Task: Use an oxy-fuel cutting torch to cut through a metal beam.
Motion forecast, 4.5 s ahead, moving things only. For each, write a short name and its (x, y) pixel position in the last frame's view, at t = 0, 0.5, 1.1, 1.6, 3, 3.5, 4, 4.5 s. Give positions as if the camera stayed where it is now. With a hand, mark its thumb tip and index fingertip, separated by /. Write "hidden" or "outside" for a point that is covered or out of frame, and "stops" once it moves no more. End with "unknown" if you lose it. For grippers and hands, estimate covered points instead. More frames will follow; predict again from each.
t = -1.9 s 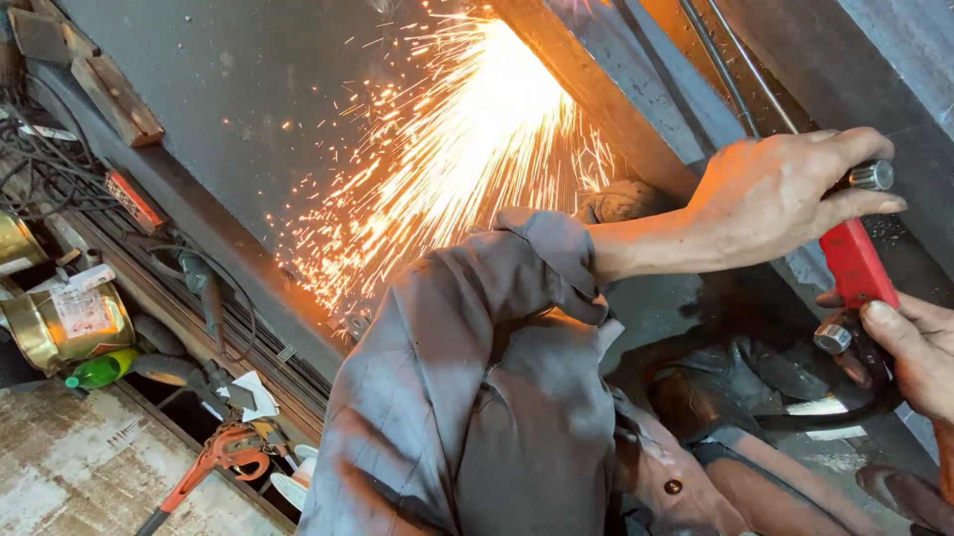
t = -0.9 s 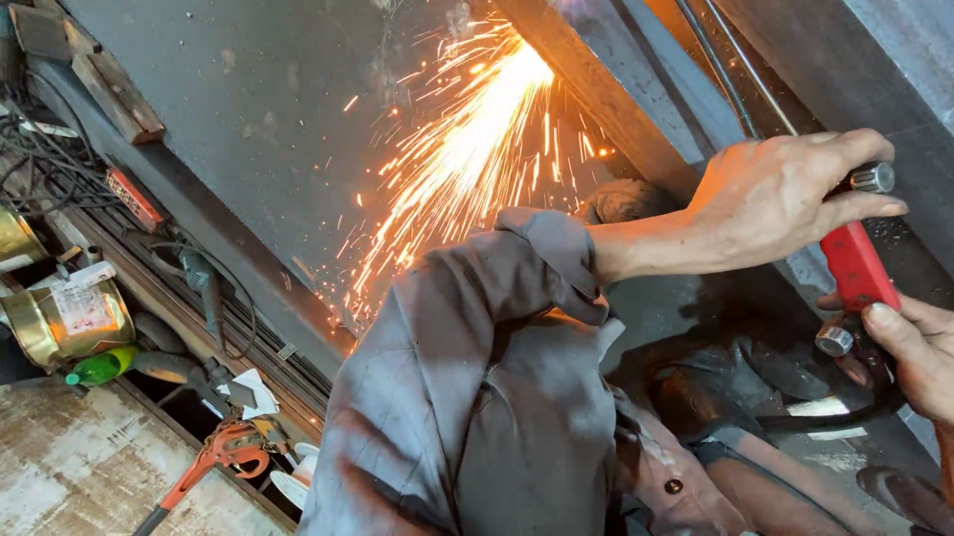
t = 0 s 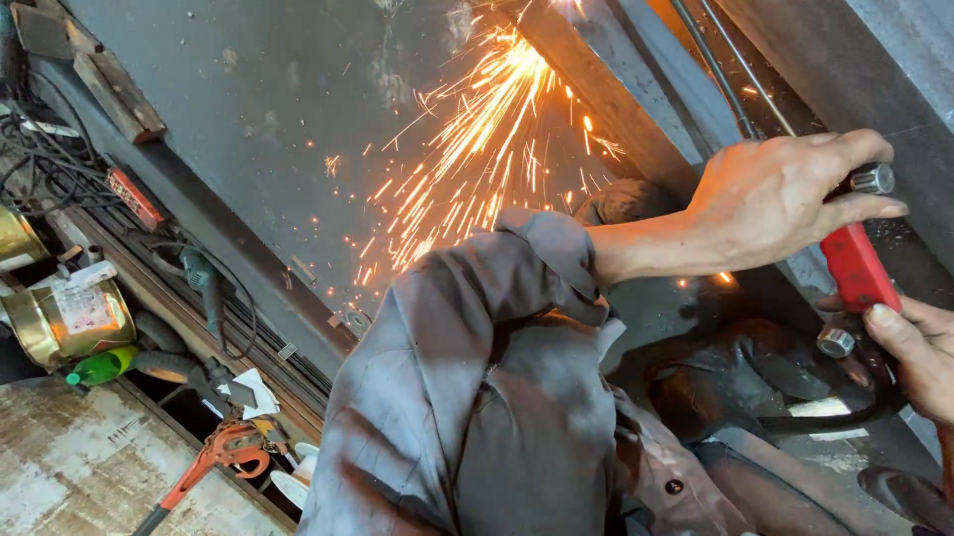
oxy-fuel cutting torch with red handle: (847, 246) (848, 245) (850, 246) (850, 245) (853, 254) (866, 264) (834, 305) (712, 274)
left hand: (897, 217)/(887, 154) (897, 214)/(886, 150) (900, 212)/(888, 152) (896, 216)/(884, 151) (903, 226)/(891, 160) (911, 243)/(919, 168) (836, 303)/(871, 237) (579, 251)/(599, 246)
right hand: (872, 310)/(832, 303) (877, 308)/(835, 302) (878, 308)/(838, 301) (879, 309)/(839, 301) (880, 315)/(842, 307) (889, 333)/(849, 313) (865, 382)/(798, 336) (768, 358)/(786, 308)

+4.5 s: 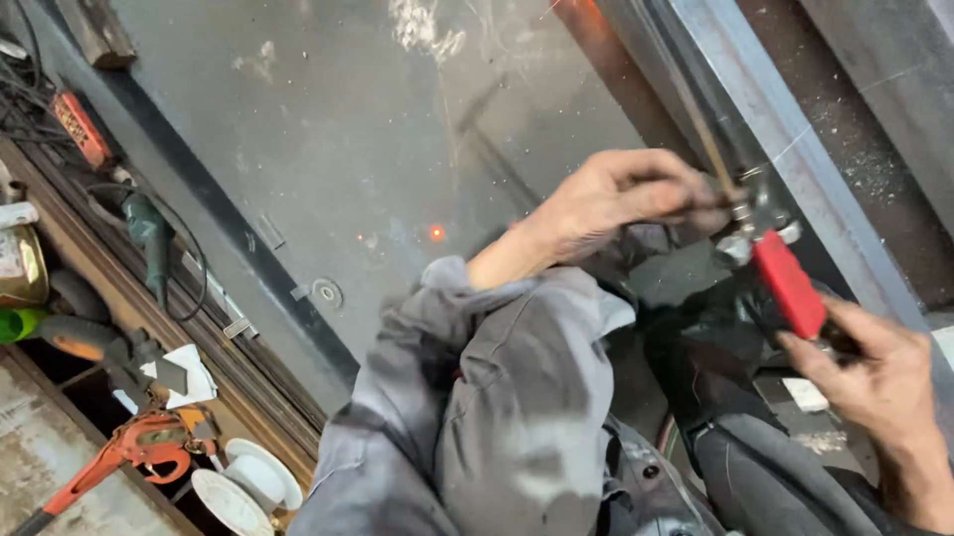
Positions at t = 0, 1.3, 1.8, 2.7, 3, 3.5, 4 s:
oxy-fuel cutting torch with red handle: (771, 250) (695, 235) (695, 232) (699, 228) stops
left hand: (675, 199)/(690, 200) (660, 242)/(649, 244) (660, 239)/(651, 239) (663, 235)/(654, 237) stops
right hand: (787, 346)/(806, 299) (739, 311)/(769, 277) (739, 306)/(772, 275) (745, 301)/(780, 277) stops

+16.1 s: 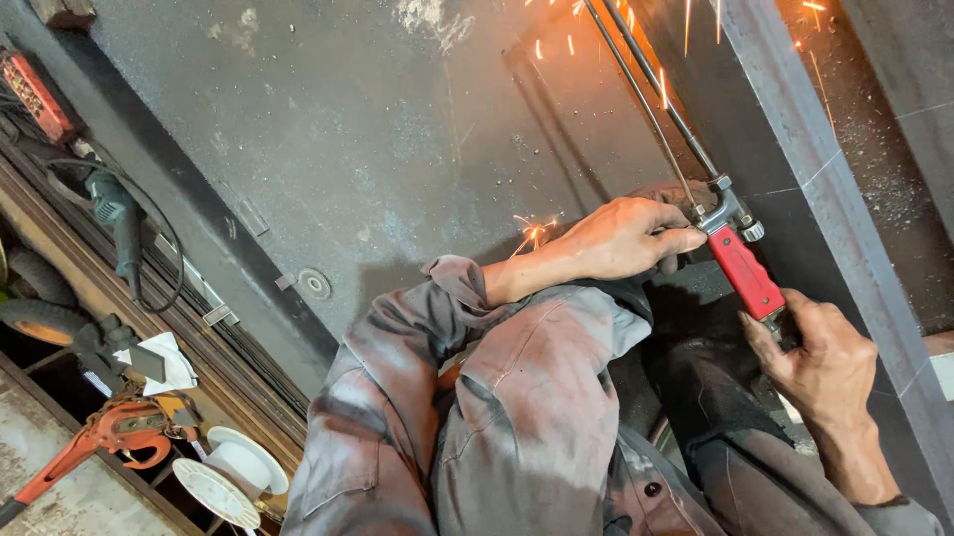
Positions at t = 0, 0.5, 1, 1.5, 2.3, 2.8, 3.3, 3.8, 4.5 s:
oxy-fuel cutting torch with red handle: (724, 243) (725, 243) (725, 243) (726, 244) (722, 246) (716, 252) (733, 258) (821, 277) (846, 292)
left hand: (698, 238)/(686, 248) (698, 239)/(687, 248) (698, 239)/(687, 248) (700, 241)/(690, 248) (696, 246)/(682, 253) (693, 271)/(668, 258) (714, 277)/(670, 257) (771, 305)/(773, 231) (878, 282)/(908, 223)
right hand: (746, 322)/(784, 296) (747, 321)/(785, 298) (747, 321)/(785, 299) (747, 320)/(781, 298) (747, 322)/(782, 299) (751, 328)/(777, 296) (760, 332)/(783, 303) (817, 336)/(833, 330) (830, 333)/(823, 321)

